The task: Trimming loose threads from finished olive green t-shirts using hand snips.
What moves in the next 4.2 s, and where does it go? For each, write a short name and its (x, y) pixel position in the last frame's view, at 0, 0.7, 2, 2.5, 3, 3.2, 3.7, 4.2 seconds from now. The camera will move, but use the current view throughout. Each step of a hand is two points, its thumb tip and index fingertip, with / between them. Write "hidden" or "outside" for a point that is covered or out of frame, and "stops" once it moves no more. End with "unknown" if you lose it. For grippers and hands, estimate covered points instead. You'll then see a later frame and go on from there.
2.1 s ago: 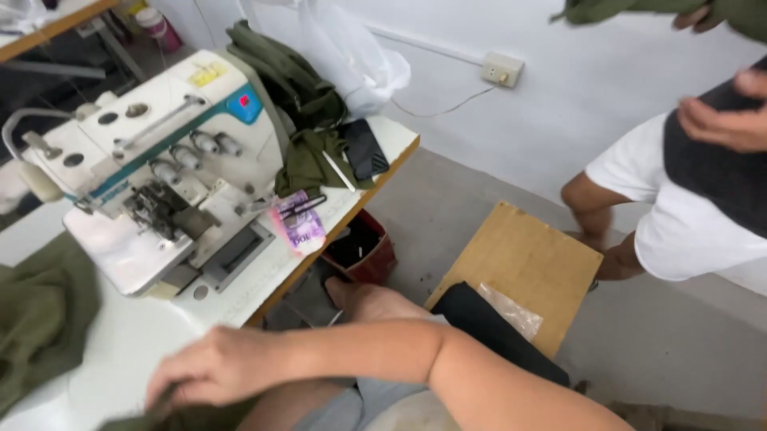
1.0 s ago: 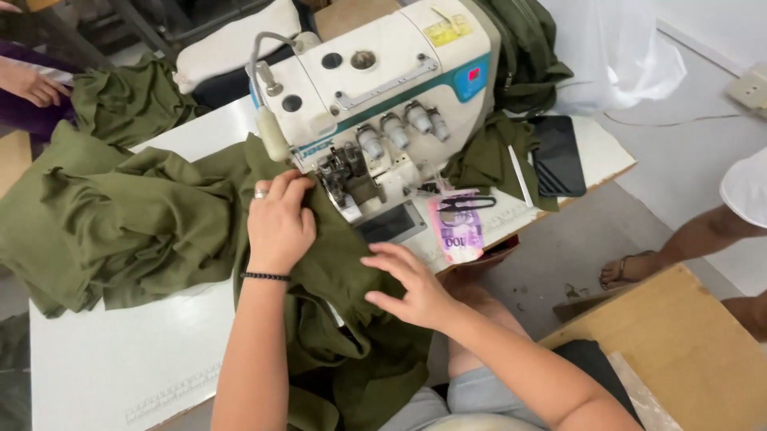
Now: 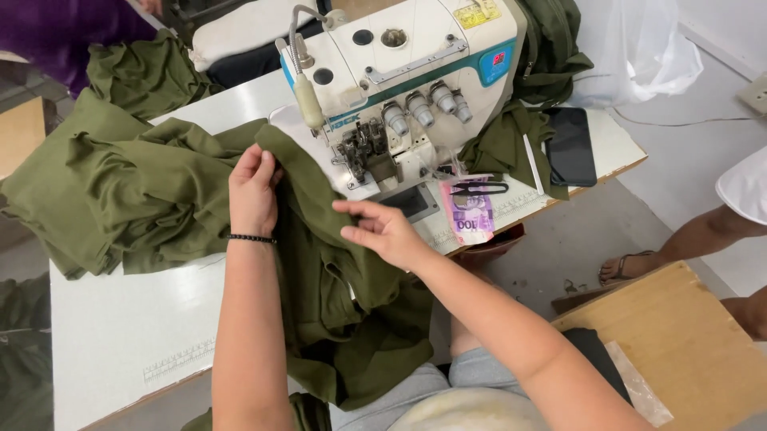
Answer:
olive green t-shirt: (342, 281) (353, 289) (331, 280) (331, 280) (325, 275) stops
metal tweezers: (533, 164) (533, 164) (533, 164) (533, 164) (537, 161) (554, 141) (566, 126) hidden
left hand: (269, 151)/(272, 142) (347, 210)/(340, 190) unknown
right hand: (345, 236)/(339, 207) (381, 253)/(391, 204) (529, 141)/(527, 130) (531, 108)/(529, 108) (524, 158)/(534, 147) (548, 160)/(553, 146) (563, 138)/(567, 138) (541, 148)/(555, 140)

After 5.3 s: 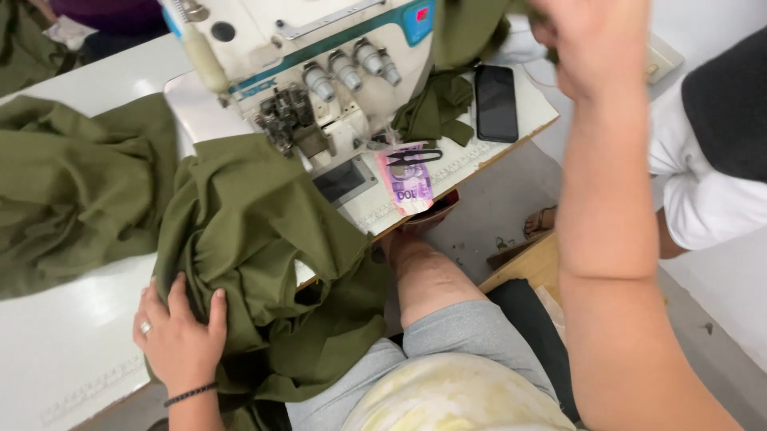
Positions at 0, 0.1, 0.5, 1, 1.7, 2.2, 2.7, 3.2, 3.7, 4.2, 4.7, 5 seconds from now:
olive green t-shirt: (270, 263) (271, 263) (208, 292) (208, 292) (208, 292) (286, 305) (290, 273) (282, 280) (234, 267) (264, 290) (278, 271) (277, 259)
olive green fabric strip: (477, 30) (462, 82) (323, 258) (337, 254) (286, 282) (296, 210) (291, 208) (297, 217) (312, 247) (318, 231) (302, 219) (304, 213)
left hand: (217, 293)/(178, 279) (219, 292)/(177, 279) (319, 259)/(306, 262) (316, 301)/(321, 267) (290, 285)/(294, 284) (238, 186)/(250, 161) (254, 151)/(252, 155) (271, 166)/(259, 168) (349, 282)/(354, 271) (289, 222)/(301, 221) (271, 165)/(268, 162) (271, 164)/(265, 168)
right hand: outside (484, 39)/outside (337, 233)/(358, 231) (327, 204)/(324, 209) (332, 248)/(290, 250) (328, 233)/(326, 229) (317, 232)/(347, 240) (319, 218)/(320, 221) (337, 210)/(327, 207) (336, 206)/(335, 188) (327, 221)/(339, 199) (328, 222)/(345, 204)

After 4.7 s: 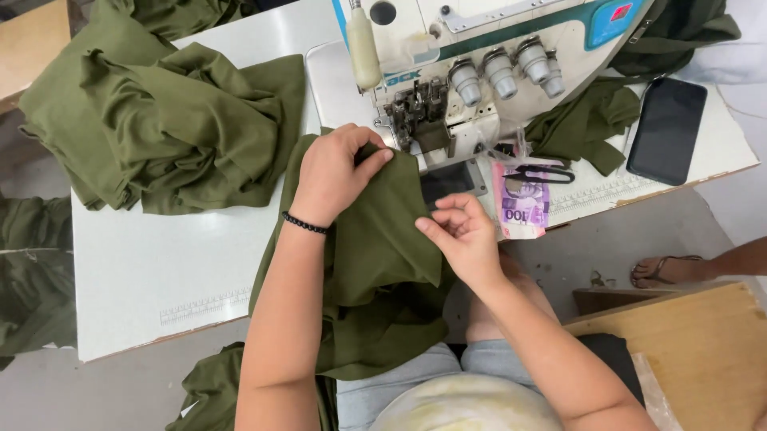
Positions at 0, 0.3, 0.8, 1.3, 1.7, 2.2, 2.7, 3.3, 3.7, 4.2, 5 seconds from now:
olive green t-shirt: (366, 269) (367, 259) (370, 255) (359, 249) (360, 246) (280, 239) (256, 235) (281, 237) (280, 226) (296, 203) (298, 223)
olive green fabric strip: (398, 215) (402, 210) (397, 196) (406, 194) (414, 190) hidden hidden hidden hidden hidden hidden
left hand: (384, 156)/(382, 152) (384, 154)/(377, 157) (375, 120)/(365, 125) (333, 228)/(330, 235) (329, 294)/(311, 274) (238, 208)/(251, 205) (317, 203)/(324, 198) (377, 250)/(377, 250) (423, 244)/(413, 242) (406, 205)/(401, 194) (363, 294)/(362, 294)
right hand: (421, 223)/(440, 204) (423, 225)/(445, 211) (418, 195)/(444, 190) (432, 197)/(453, 184) (450, 294)/(413, 267) (396, 287)/(383, 267) (398, 234)/(394, 214) (444, 239)/(432, 232) (420, 212)/(407, 205) (411, 205)/(404, 204) (411, 223)/(423, 238)

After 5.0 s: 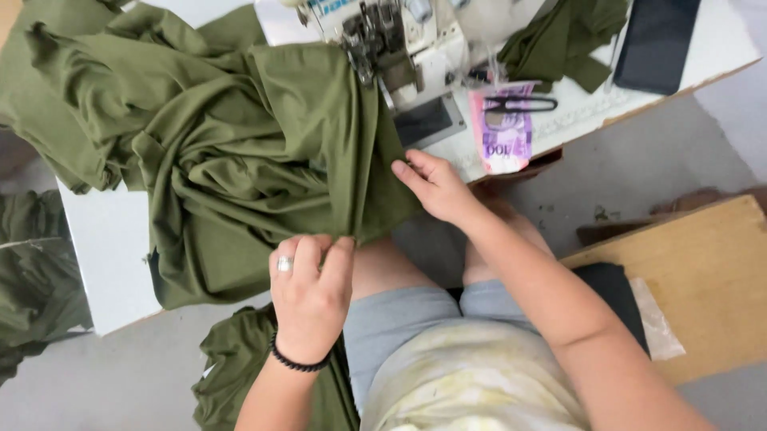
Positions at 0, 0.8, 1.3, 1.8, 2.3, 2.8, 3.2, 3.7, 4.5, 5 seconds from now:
olive green t-shirt: (270, 174) (265, 190) (271, 180) (276, 174) (276, 174) (253, 173) (246, 175) (241, 191) (300, 217) (340, 207)
left hand: (343, 237)/(343, 237) (415, 216)/(412, 209) (398, 177)/(393, 175) (404, 181)/(406, 174) (404, 181)/(406, 175) (370, 149)/(380, 127) (328, 85)/(350, 71) (363, 150)/(361, 124) (352, 98)/(363, 100) (178, 148)/(186, 95)
right hand: (395, 171)/(408, 184) (398, 145)/(384, 149) (394, 140)/(379, 141) (412, 182)/(409, 147) (416, 182)/(418, 151) (404, 159)/(416, 133) (381, 93)/(411, 79) (424, 127)/(410, 130) (418, 157)/(404, 121) (514, 75)/(506, 88)

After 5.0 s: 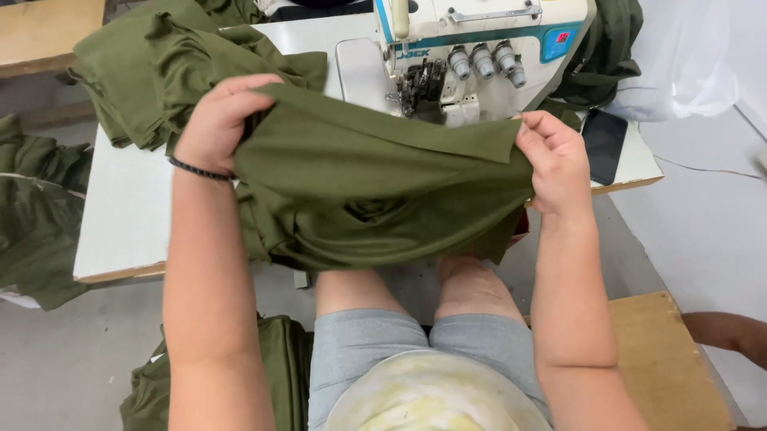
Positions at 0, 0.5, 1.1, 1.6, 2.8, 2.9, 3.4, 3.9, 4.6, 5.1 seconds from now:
olive green t-shirt: (378, 186) (343, 209) (521, 234) (500, 224) (408, 200) (388, 208) (362, 232) (361, 175) (373, 174) (382, 165)
left hand: (271, 106)/(291, 74) (354, 136)/(354, 147) (480, 198)/(493, 187) (444, 175)/(442, 185) (340, 153)/(350, 141) (337, 158)/(342, 133) (236, 168)/(249, 178) (392, 117)/(373, 103) (362, 109)/(357, 111) (349, 89)/(351, 89)
right hand: (522, 119)/(515, 127) (417, 191)/(405, 192) (473, 201)/(458, 183) (552, 256)/(523, 228) (622, 141)/(553, 107) (612, 152)/(531, 99) (496, 107)/(502, 93) (397, 187)/(430, 159) (397, 169)/(400, 164) (396, 188)/(409, 189)

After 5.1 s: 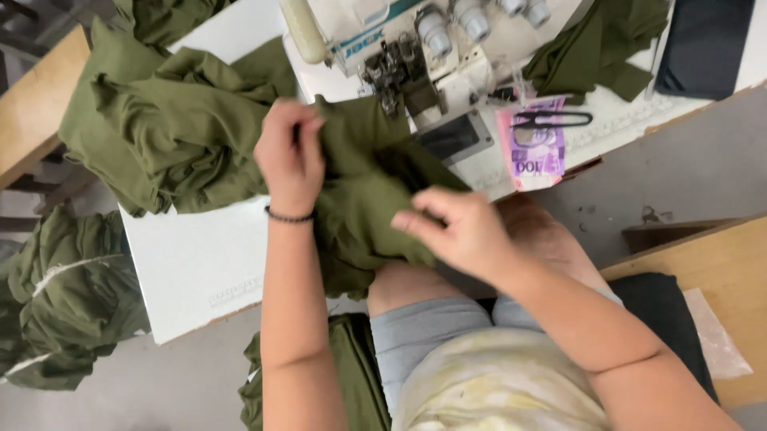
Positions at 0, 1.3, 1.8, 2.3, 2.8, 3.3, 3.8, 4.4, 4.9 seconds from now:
olive green t-shirt: (372, 198) (368, 196) (362, 196) (381, 246) (399, 310) (405, 314) (394, 325) (428, 299) (410, 323)
left hand: (301, 116)/(305, 114) (362, 209)/(356, 209) (352, 218)/(349, 221) (330, 315)/(342, 315) (329, 344)/(341, 325) (328, 329)/(338, 314) (335, 360)/(315, 315) (401, 324)/(385, 329) (304, 413)/(316, 378)
right hand: (396, 220)/(412, 215) (424, 179)/(425, 170) (412, 201)/(405, 185) (452, 213)/(435, 186) (456, 262)/(445, 253) (453, 277)/(440, 251) (446, 261)/(436, 257) (428, 319)/(441, 287) (490, 258)/(495, 248)

